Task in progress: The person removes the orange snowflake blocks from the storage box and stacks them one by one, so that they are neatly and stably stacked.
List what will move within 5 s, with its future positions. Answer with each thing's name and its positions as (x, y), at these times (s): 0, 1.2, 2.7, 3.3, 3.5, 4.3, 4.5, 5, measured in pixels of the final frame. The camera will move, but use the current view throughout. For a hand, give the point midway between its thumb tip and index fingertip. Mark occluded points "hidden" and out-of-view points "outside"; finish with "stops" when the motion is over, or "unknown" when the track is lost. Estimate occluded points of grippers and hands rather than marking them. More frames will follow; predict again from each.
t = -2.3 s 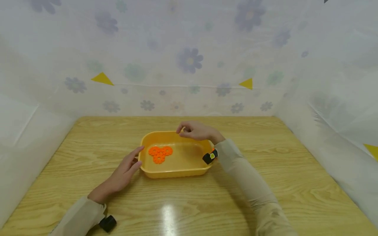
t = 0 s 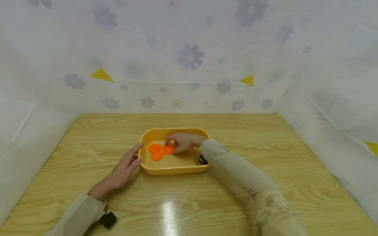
orange snowflake block: (169, 149) (171, 144) (188, 135) (200, 135) (201, 136) (210, 136) (212, 136) (216, 138)
right hand: (171, 150) (171, 145) (189, 136) (199, 136) (202, 137) (210, 137) (213, 137) (217, 141)

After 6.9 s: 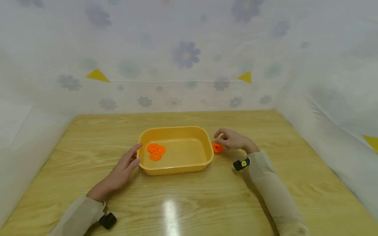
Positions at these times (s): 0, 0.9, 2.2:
right hand: (216, 141) (208, 132) (185, 130)

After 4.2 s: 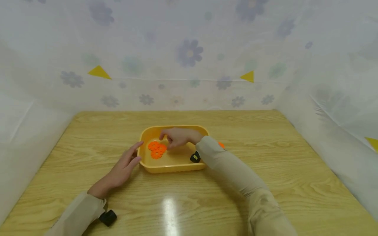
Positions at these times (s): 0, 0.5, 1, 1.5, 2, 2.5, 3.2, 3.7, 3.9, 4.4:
orange snowflake block: (161, 148) (161, 148) (160, 148) (159, 151) (159, 151) (161, 150) (163, 153) (159, 147) (159, 147) (166, 140)
right hand: (165, 145) (165, 147) (164, 148) (164, 150) (162, 150) (166, 150) (169, 152) (166, 148) (164, 145) (170, 138)

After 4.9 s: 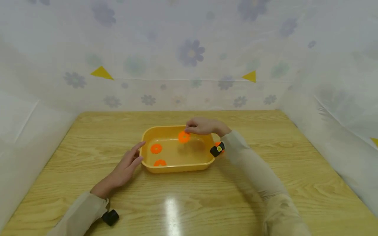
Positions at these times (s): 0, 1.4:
orange snowflake block: (184, 137) (208, 133)
right hand: (189, 133) (211, 130)

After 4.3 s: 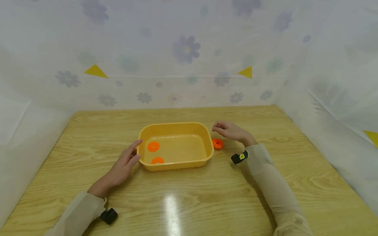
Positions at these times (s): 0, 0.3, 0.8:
right hand: (215, 130) (208, 126) (198, 122)

